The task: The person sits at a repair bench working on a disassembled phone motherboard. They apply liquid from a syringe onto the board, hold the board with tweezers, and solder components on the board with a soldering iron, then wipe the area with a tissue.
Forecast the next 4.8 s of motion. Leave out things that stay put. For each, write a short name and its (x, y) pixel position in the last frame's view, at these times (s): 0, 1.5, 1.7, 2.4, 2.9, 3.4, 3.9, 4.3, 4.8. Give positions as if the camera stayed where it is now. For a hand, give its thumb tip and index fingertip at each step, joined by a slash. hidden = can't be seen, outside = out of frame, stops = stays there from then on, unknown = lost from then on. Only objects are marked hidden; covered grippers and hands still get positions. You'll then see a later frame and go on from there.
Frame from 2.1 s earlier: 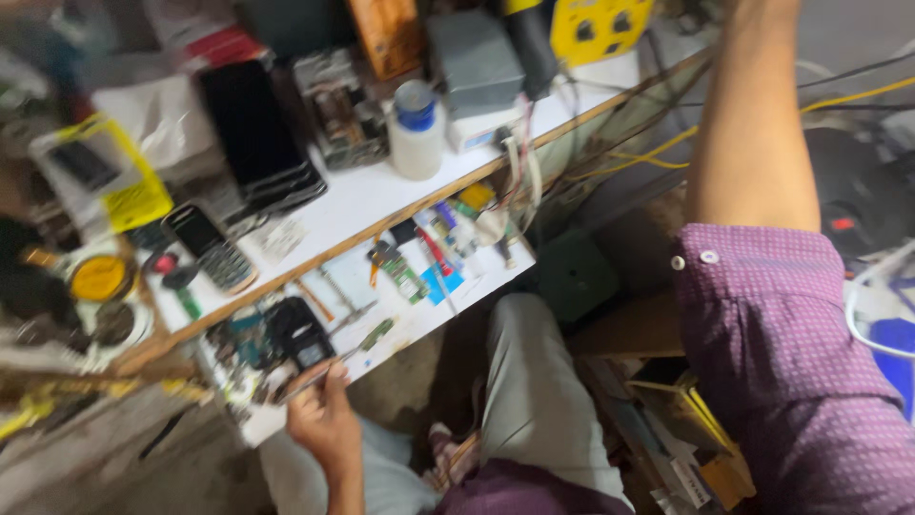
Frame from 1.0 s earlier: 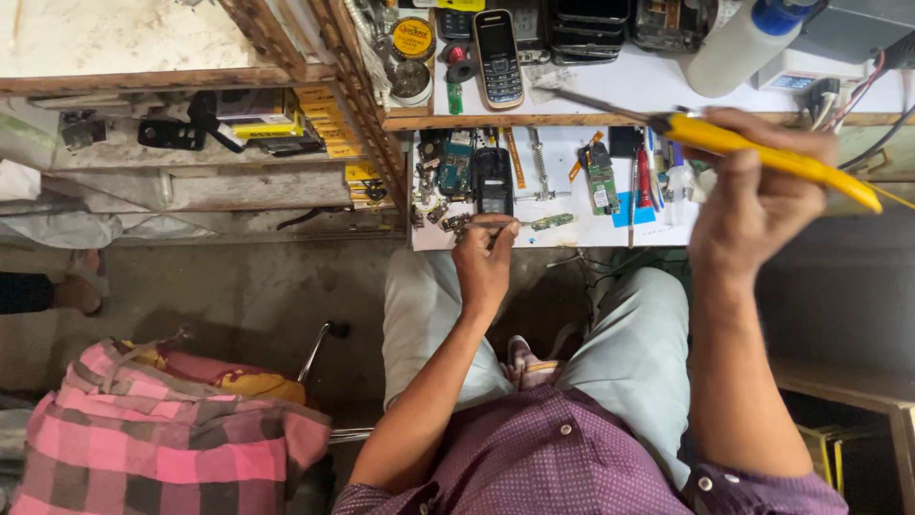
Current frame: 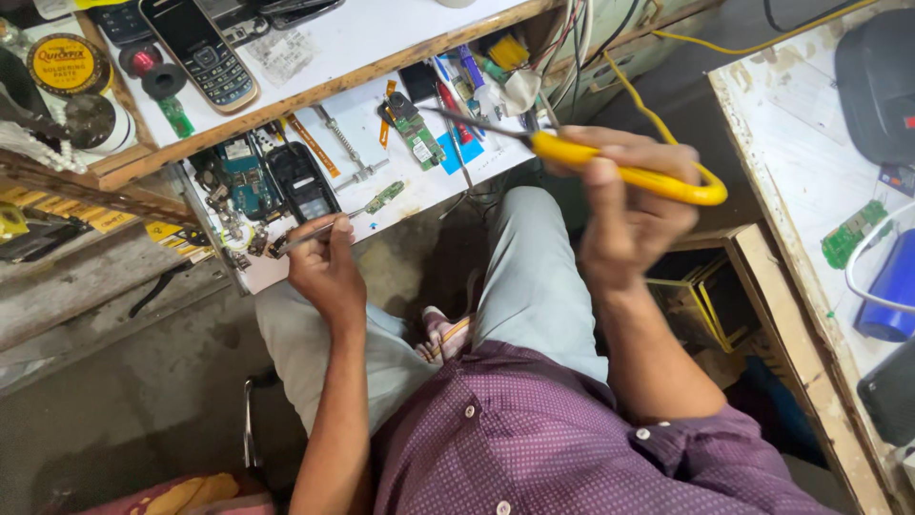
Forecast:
yellow soldering iron: (579, 154) hidden hidden (656, 163) (580, 176) (258, 49) (164, 67) (364, 35) (573, 131)
right hand: (598, 163)/(616, 153) (577, 70)/(597, 65) (578, 80)/(597, 73) (628, 151)/(629, 153) (615, 268)/(613, 244) (254, 53)/(262, 18) (135, 85)/(141, 67) (376, 42)/(382, 22) (595, 131)/(578, 123)

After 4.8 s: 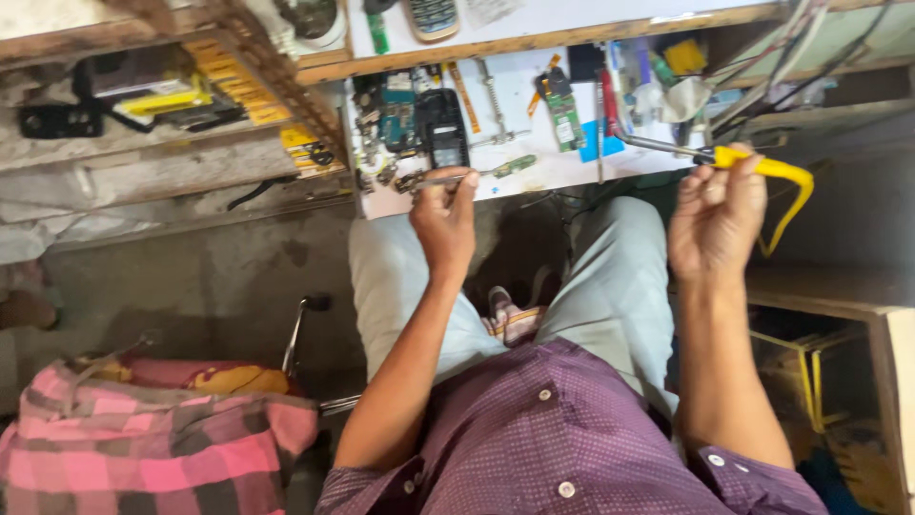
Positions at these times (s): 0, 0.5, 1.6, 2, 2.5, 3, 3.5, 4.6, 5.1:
yellow soldering iron: (729, 157) (704, 160) (625, 198) (618, 196) stops
right hand: (756, 163)/(738, 151) (721, 160)/(713, 149) (586, 193)/(610, 182) (579, 189)/(601, 180) stops

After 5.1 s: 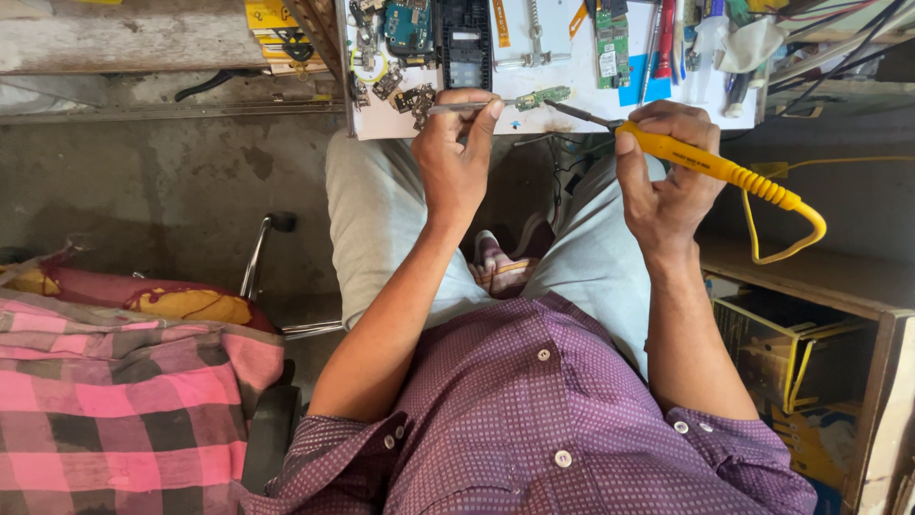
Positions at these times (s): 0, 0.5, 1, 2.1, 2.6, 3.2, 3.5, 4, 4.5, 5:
yellow soldering iron: (665, 147) (666, 146) (668, 145) (755, 161) (734, 161) (733, 162) (729, 166) (715, 166) (682, 175) (663, 175)
metal tweezers: (469, 106) (470, 106) (470, 105) (501, 96) (475, 101) (488, 106) (469, 110) (470, 116) (478, 114) (480, 118)
left hand: (496, 104)/(486, 99) (497, 104)/(486, 100) (496, 103)/(486, 100) (529, 101)/(516, 91) (506, 101)/(495, 92) (514, 110)/(501, 99) (496, 110)/(483, 101) (495, 118)/(481, 108) (500, 116)/(488, 108) (503, 117)/(491, 107)
right hand: (620, 133)/(650, 127) (622, 132)/(652, 125) (626, 130)/(660, 124) (724, 143)/(756, 145) (700, 147)/(725, 146) (701, 149)/(726, 148) (695, 154)/(718, 152) (676, 154)/(703, 149) (633, 154)/(665, 142) (616, 153)/(650, 142)

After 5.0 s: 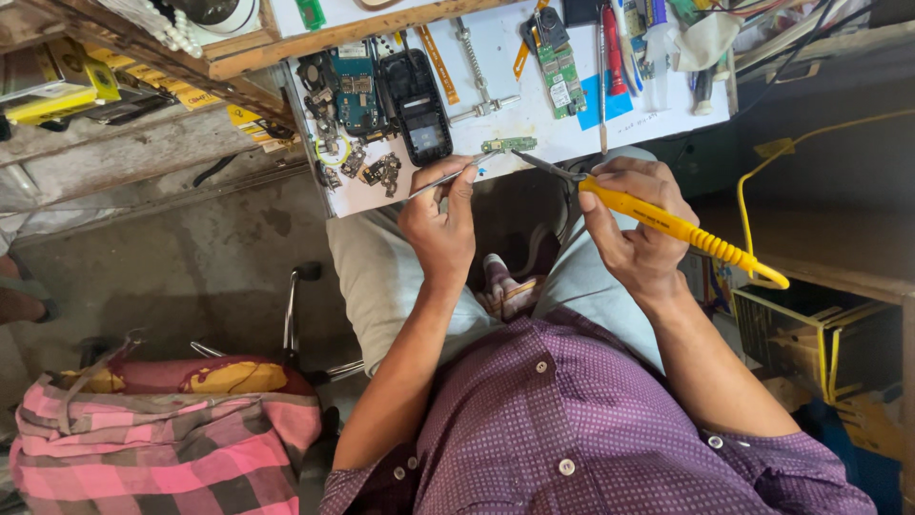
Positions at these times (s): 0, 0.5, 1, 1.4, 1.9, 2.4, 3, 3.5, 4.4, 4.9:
yellow soldering iron: (632, 206) (630, 205) (629, 205) (628, 204) (626, 205) (623, 205) (623, 205) (638, 205) (666, 200) (722, 212)
metal tweezers: (448, 176) (450, 176) (450, 176) (450, 176) (450, 176) (450, 176) (448, 177) (448, 177) (449, 175) (459, 86)
left hand: (469, 170)/(457, 163) (470, 170)/(458, 164) (470, 170)/(458, 164) (470, 171)/(458, 165) (469, 170)/(458, 165) (469, 171)/(457, 165) (469, 171)/(457, 165) (469, 170)/(457, 166) (470, 173)/(457, 165) (462, 131)/(463, 107)
right hand: (582, 190)/(611, 178) (579, 189)/(606, 175) (580, 189)/(606, 176) (580, 187)/(606, 174) (577, 189)/(604, 176) (574, 189)/(600, 176) (572, 189)/(598, 175) (584, 189)/(611, 176) (617, 186)/(643, 176) (676, 193)/(708, 185)

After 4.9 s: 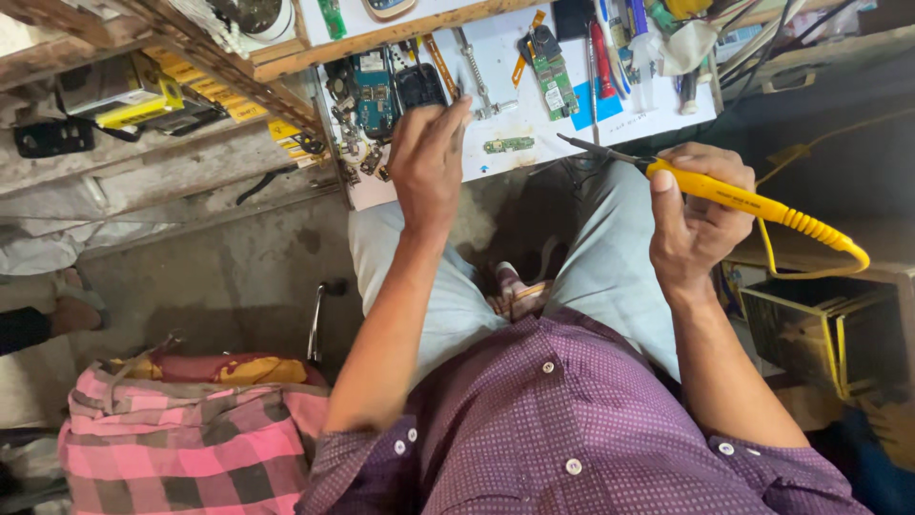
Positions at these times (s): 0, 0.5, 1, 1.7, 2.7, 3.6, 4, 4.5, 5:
yellow soldering iron: (701, 186) (708, 191) (712, 198) (674, 208) (560, 247) (555, 216) (565, 209) (550, 263) (539, 282)
left hand: (462, 124)/(461, 100) (431, 88)/(437, 57) (424, 42)/(404, 43) (427, 270)/(419, 273) (419, 274)/(413, 276) stops
right hand: (657, 172)/(685, 161) (661, 177)/(688, 168) (668, 182)/(695, 173) (632, 198)/(661, 189) (516, 252)/(528, 236) (533, 217)/(541, 206) (537, 216)/(547, 205) (507, 266)/(520, 252) (506, 271)/(514, 256)

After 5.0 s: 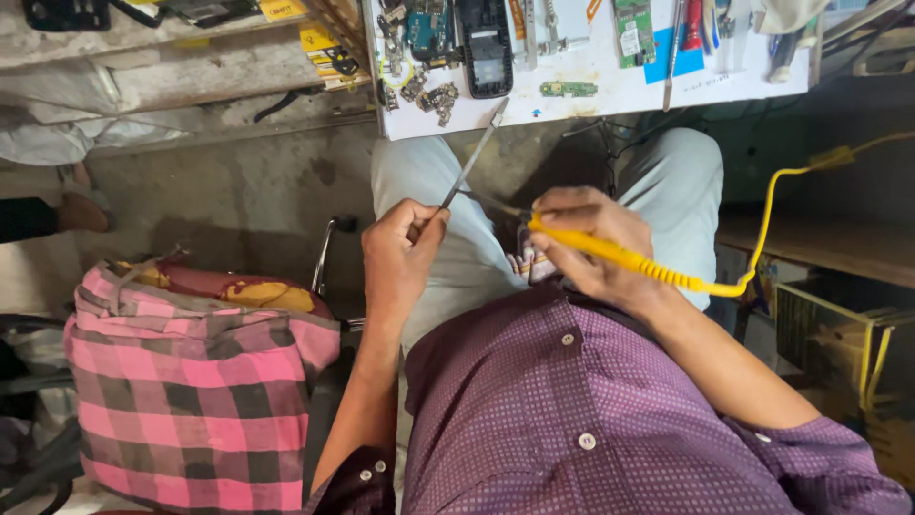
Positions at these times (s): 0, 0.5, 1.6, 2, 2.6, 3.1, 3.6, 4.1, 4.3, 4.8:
yellow soldering iron: (580, 240) (594, 218) (786, 176) (837, 186) (848, 178) (843, 180) (812, 160) (767, 172) (787, 159) (796, 143)
metal tweezers: (530, 30) (530, 30) (530, 30) (530, 30) (530, 30) outside (478, 146) (495, 234) (496, 263) (463, 123)
thin metal file: (470, 163) (473, 160) (489, 28) outside stops
left hand: (443, 213)/(438, 216) (443, 213)/(438, 215) (475, 79)/(461, 96) (479, 15)/(461, 11) (541, 26)/(514, 23) (523, 16)/(502, 24) (485, 162)/(472, 156) (516, 248)/(512, 238) (502, 267)/(501, 266) (496, 129)/(484, 119)
right hand: (545, 224)/(559, 209) (551, 206)/(569, 192) (762, 152)/(802, 152) (820, 158)/(849, 163) (831, 148)/(853, 155) (824, 156)/(846, 162) (791, 141)/(823, 141) (745, 157)/(779, 154) (765, 142)/(785, 143) (776, 124)/(795, 131)

